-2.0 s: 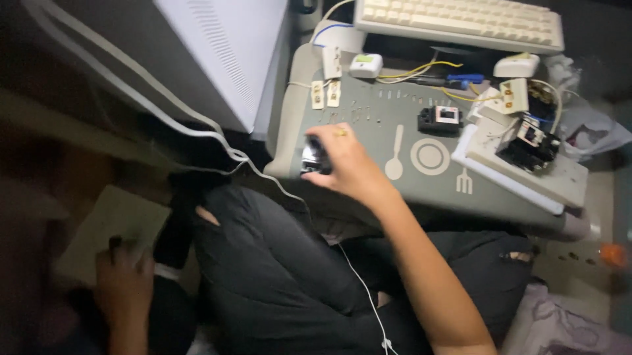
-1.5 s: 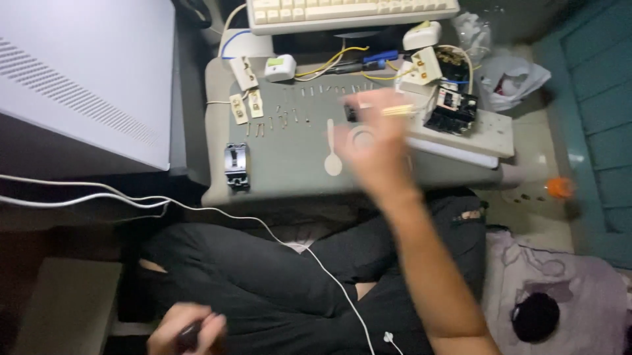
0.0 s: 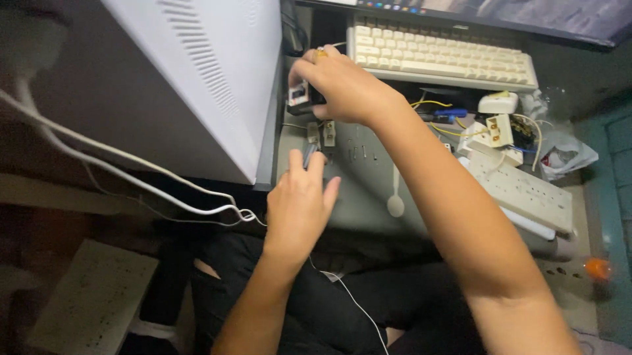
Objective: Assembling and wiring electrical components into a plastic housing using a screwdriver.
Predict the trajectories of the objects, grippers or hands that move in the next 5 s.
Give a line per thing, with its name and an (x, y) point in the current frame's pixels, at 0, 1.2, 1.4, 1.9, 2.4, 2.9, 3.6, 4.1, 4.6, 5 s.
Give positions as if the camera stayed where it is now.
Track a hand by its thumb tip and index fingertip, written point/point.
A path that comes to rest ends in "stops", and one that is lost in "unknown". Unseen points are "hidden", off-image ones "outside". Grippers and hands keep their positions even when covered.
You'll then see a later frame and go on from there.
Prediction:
black circuit breaker with white label: (304, 97) (308, 107) (318, 102) stops
black circuit breaker with white label: (445, 148) (445, 148) (445, 148) (445, 148) (445, 148) (445, 148) (424, 138) (328, 78) (328, 83) (329, 84)
black-handled screwdriver: (309, 156) (296, 166) (302, 161) (336, 153) (406, 149) (430, 156) (450, 121) (325, 66) (328, 72) (330, 75)
cream perforated plastic panel: (518, 193) (518, 193) (518, 193) (508, 188) (499, 192) (503, 196) (533, 186) (503, 187) (484, 188) (434, 188)
left hand: (336, 181)/(320, 171) (307, 195)/(311, 180) (310, 190)/(312, 172) (323, 176)/(315, 164) (353, 161)/(368, 146) (394, 176)/(400, 155) (414, 158)/(405, 136) (324, 91)/(308, 76) (325, 103)/(311, 85) (327, 106)/(313, 82)
right hand: (323, 106)/(298, 86) (334, 92)/(293, 82) (377, 103)/(325, 71) (556, 192)/(552, 175) (496, 209)/(528, 177) (500, 222)/(528, 179) (595, 195)/(602, 167) (563, 188)/(584, 158) (546, 184)/(556, 159) (487, 180)/(490, 154)

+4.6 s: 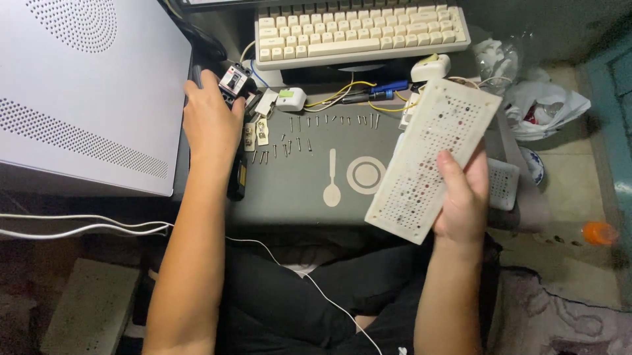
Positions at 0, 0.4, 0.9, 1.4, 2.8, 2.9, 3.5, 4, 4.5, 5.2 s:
black-handled screwdriver: (197, 76) (199, 78) (254, 116) (311, 156) stops
cream perforated plastic panel: (433, 161) (379, 168) (353, 175) (349, 189) (343, 253) (340, 260) (323, 280) (335, 284) (321, 292) (346, 242)
left hand: (238, 102)/(215, 88) (238, 105)/(214, 85) (259, 119)/(249, 97) (324, 177)/(323, 163) (356, 206)/(379, 221) (358, 209)/(372, 226) (358, 221)/(372, 227) (356, 240)/(352, 240) (366, 239)/(375, 228) (344, 198)/(341, 200)
right hand: (446, 153)/(455, 124) (391, 157)/(394, 128) (369, 162)/(378, 134) (369, 164)/(371, 141) (376, 258)/(324, 268) (374, 261)/(322, 275) (358, 284)/(309, 293) (358, 293)/(309, 296) (349, 304)/(299, 297) (369, 236)/(314, 235)

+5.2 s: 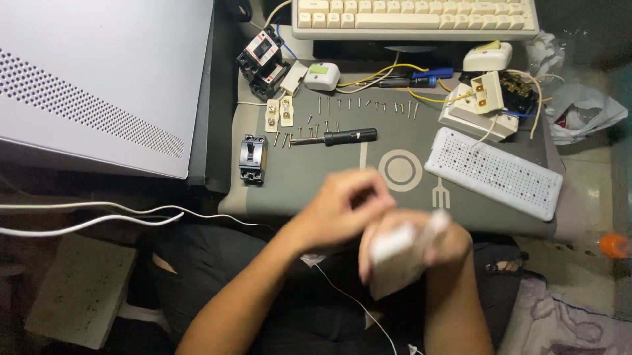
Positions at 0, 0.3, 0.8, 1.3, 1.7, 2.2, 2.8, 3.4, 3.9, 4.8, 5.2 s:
cream perforated plastic panel: (403, 256) (407, 201) (404, 203) (406, 203) (410, 205) (407, 208) (398, 199) (396, 198) (407, 189) (395, 231) (396, 205)
white fuse holder with blue and white wires: (293, 77) (293, 77) (304, 67) (305, 72) (292, 63) (257, 37) (344, 206) (342, 166) (343, 171) (346, 176) (309, 162)
left hand: (390, 201)/(386, 203) (302, 121)/(307, 102) (287, 85)/(291, 71) (288, 73)/(286, 68) (295, 81)/(272, 62) (264, 43)/(228, 35) (368, 222)/(363, 160) (366, 175)/(366, 139) (367, 180)/(366, 143) (370, 190)/(361, 176) (337, 143)/(332, 153)
right hand: (427, 250)/(356, 241) (445, 152)/(378, 150) (439, 153)/(382, 149) (438, 153)/(385, 148) (450, 152)/(383, 159) (444, 154)/(383, 157) (435, 149)/(366, 161) (431, 146)/(370, 151) (456, 149)/(387, 142) (427, 193)/(360, 186) (429, 166)/(364, 165)

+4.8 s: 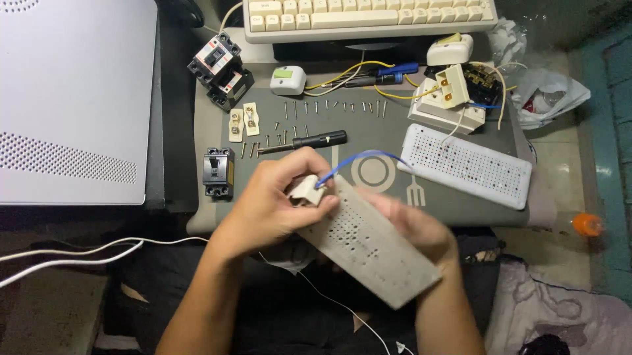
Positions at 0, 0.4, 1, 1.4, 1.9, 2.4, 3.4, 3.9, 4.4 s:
cream perforated plastic panel: (367, 242) (368, 212) (355, 220) (356, 220) (360, 217) (355, 220) (381, 200) (359, 217) (350, 220)
white fuse holder with blue and white wires: (308, 190) (262, 184) (252, 198) (253, 196) (256, 199) (251, 200) (283, 209) (314, 194) (343, 181)
left hand: (337, 202)/(325, 188) (293, 159)/(290, 168) (277, 172)/(276, 164) (279, 168)/(277, 161) (281, 172)/(278, 164) (276, 172)/(274, 164) (308, 179)/(296, 187) (333, 188)/(314, 203) (340, 190)/(333, 180)
right hand: (394, 201)/(330, 195) (397, 169)/(332, 172) (370, 174)/(317, 184) (375, 175)/(319, 182) (386, 172)/(326, 170) (375, 179)/(318, 183) (426, 160)/(349, 154) (383, 197)/(341, 176) (376, 189)/(341, 177)

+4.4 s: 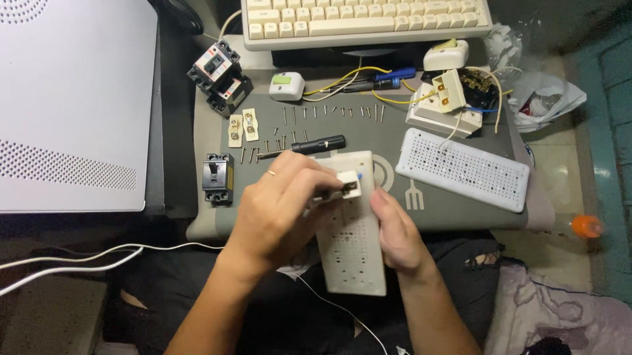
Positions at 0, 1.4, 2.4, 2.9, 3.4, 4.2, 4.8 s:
cream perforated plastic panel: (349, 224) (357, 225) (356, 232) (358, 237) stops
white fuse holder with blue and white wires: (342, 185) (382, 193) (379, 199) (380, 204) (385, 202) (362, 198) (361, 196)
left hand: (339, 194)/(332, 185) (300, 179)/(305, 182) (329, 196)/(325, 186) (327, 202)/(327, 196) (329, 192)/(333, 197) (328, 189)/(324, 193) (335, 196)/(338, 182)
right hand: (374, 193)/(340, 182) (391, 178)/(345, 176) (393, 181)/(353, 171) (397, 184)/(354, 175) (403, 185)/(360, 166) (385, 201)/(351, 190) (381, 208)/(352, 183)

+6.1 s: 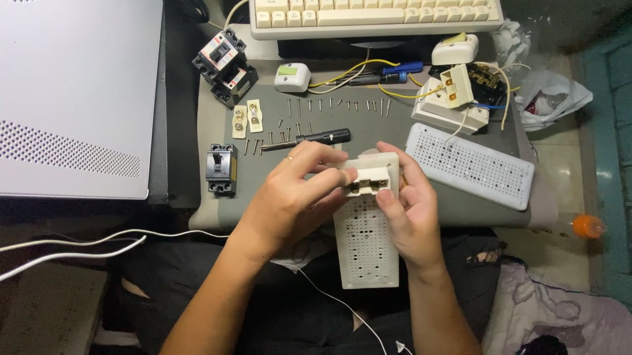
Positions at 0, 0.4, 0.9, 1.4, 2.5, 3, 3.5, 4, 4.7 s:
black-handled screwdriver: (309, 139) (309, 139) (309, 139) (325, 145) (320, 121) (329, 105) (336, 142) (336, 179) (342, 174)
cream perforated plastic panel: (367, 221) (384, 219) (403, 216) (407, 216) (390, 209) (393, 210) (390, 208) (370, 203) (369, 204)
white fuse holder with blue and white wires: (366, 180) (381, 178) (412, 165) (413, 164) (386, 162) (386, 170) (387, 169) (376, 166) (375, 166)
left hand: (347, 183)/(346, 178) (344, 193)/(342, 164) (267, 134)/(278, 124) (315, 153)/(310, 143) (307, 132)/(315, 109) (311, 120)/(315, 108) (329, 157)/(341, 135) (342, 180)/(356, 161) (342, 177)/(356, 159)
right hand: (378, 190)/(380, 147) (385, 186)/(387, 151) (420, 173)/(411, 143) (427, 169)/(417, 141) (395, 165)/(392, 140) (395, 174)/(392, 143) (396, 173)/(397, 139) (378, 173)/(384, 139) (380, 172)/(388, 139)

